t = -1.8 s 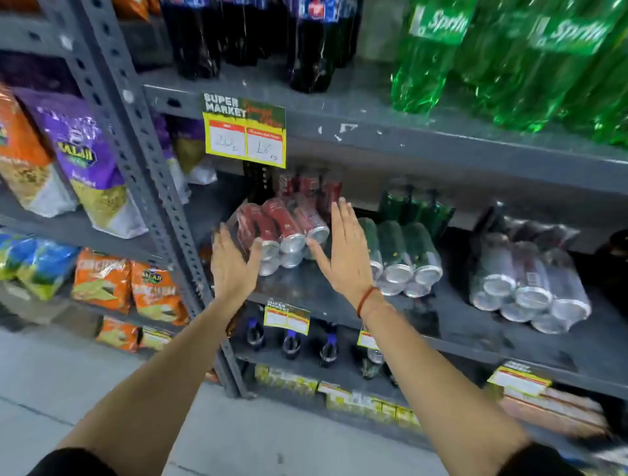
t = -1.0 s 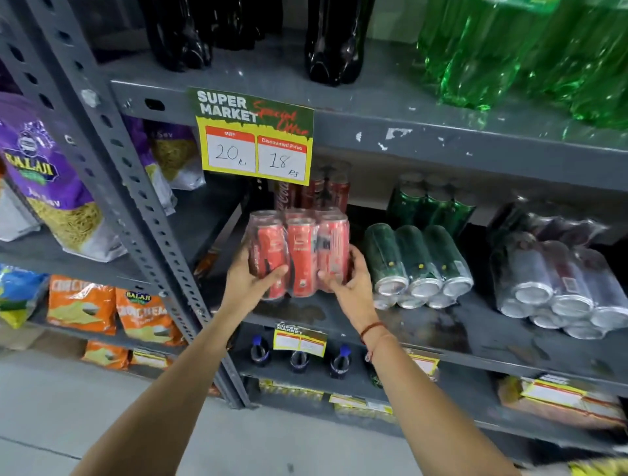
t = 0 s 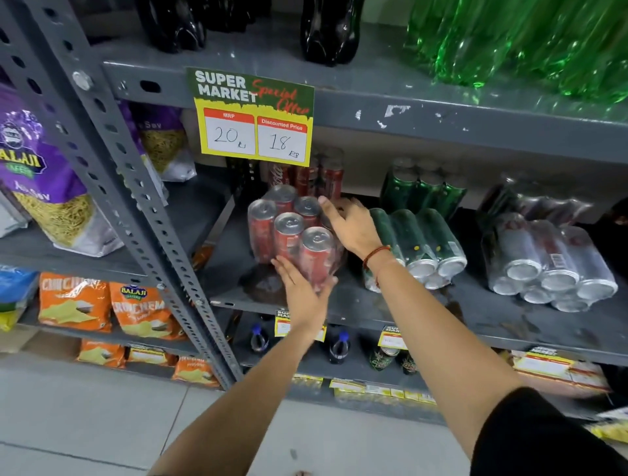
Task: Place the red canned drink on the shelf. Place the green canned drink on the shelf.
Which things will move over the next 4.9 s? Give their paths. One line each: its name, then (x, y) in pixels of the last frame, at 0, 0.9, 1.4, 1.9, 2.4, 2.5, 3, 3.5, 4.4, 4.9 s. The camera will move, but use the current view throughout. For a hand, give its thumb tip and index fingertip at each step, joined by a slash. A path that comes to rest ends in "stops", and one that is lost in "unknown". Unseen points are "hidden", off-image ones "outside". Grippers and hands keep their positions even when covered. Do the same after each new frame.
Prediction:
red Coca-Cola can six-pack: (295, 236) (288, 234) (262, 239) stops
green can six-pack: (417, 247) (417, 247) (417, 247) (405, 250) (428, 255) (427, 253) (431, 253) (433, 247) (420, 250) (417, 250)
left hand: (339, 278)/(281, 257) (270, 265)/(256, 262) (287, 269)/(264, 244) (395, 232)/(369, 235) (408, 276)/(381, 242) (407, 273)/(373, 242) (498, 323)/(435, 275) (392, 283)/(383, 254) (385, 282)/(380, 253) (539, 289)/(536, 266)
right hand: (321, 199)/(331, 223) (309, 236)/(323, 223) (365, 214)/(381, 207) (427, 238)/(426, 247) (441, 287)/(460, 265) (462, 269)/(471, 256) (492, 213)/(461, 217) (466, 269)/(458, 260) (468, 281)/(469, 260) (604, 243)/(617, 243)

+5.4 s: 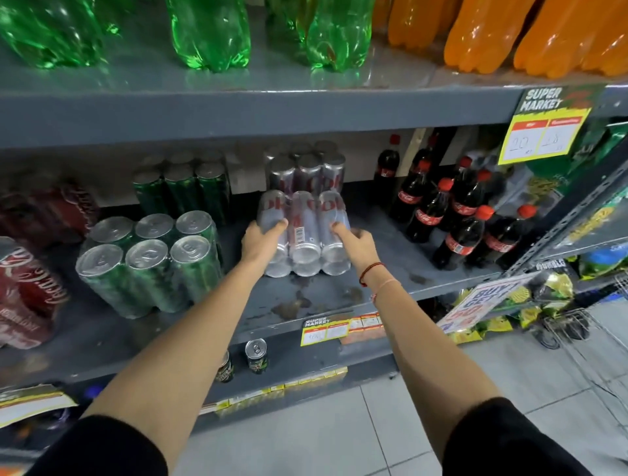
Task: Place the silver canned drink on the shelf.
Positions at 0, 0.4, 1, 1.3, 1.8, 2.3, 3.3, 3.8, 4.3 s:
silver Diet Coke can six-pack: (304, 233) (306, 251) (310, 246) (311, 243) (305, 227) (306, 224) (334, 239) (347, 251) (345, 251)
left hand: (285, 220)/(274, 224) (288, 266)/(267, 242) (322, 307)/(274, 272) (371, 313)/(298, 264) (267, 256)/(255, 231) (307, 274)/(277, 247) (315, 295)/(295, 254) (328, 310)/(304, 265) (327, 311)/(302, 267)
right hand: (330, 223)/(339, 234) (336, 273)/(344, 249) (375, 217)/(363, 217) (361, 206)/(338, 217) (340, 257)/(342, 243) (336, 257)/(351, 224) (354, 280)/(369, 251) (368, 302)/(383, 267) (367, 300)/(381, 265)

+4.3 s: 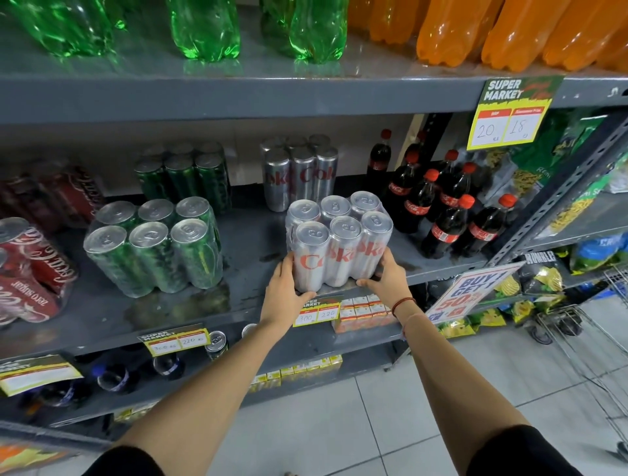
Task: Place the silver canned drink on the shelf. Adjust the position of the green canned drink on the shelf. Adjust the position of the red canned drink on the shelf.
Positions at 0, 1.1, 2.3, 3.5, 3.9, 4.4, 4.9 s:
red Coca-Cola can six-pack: (29, 273) (29, 273) (29, 273) (79, 263) (81, 277) (82, 284) (76, 280)
green can six-pack: (157, 245) (159, 245) (187, 266) (180, 266) stops
silver Diet Coke can six-pack: (338, 240) (362, 238) stops
left hand: (318, 293)/(294, 251) (152, 300)/(117, 264) (164, 323)/(142, 293) outside outside outside outside
right hand: (356, 284)/(369, 252) (182, 290)/(214, 250) (218, 311)/(239, 271) (15, 325)/(51, 284) (21, 342)/(53, 300) (23, 350)/(55, 305) (15, 356)/(52, 306)

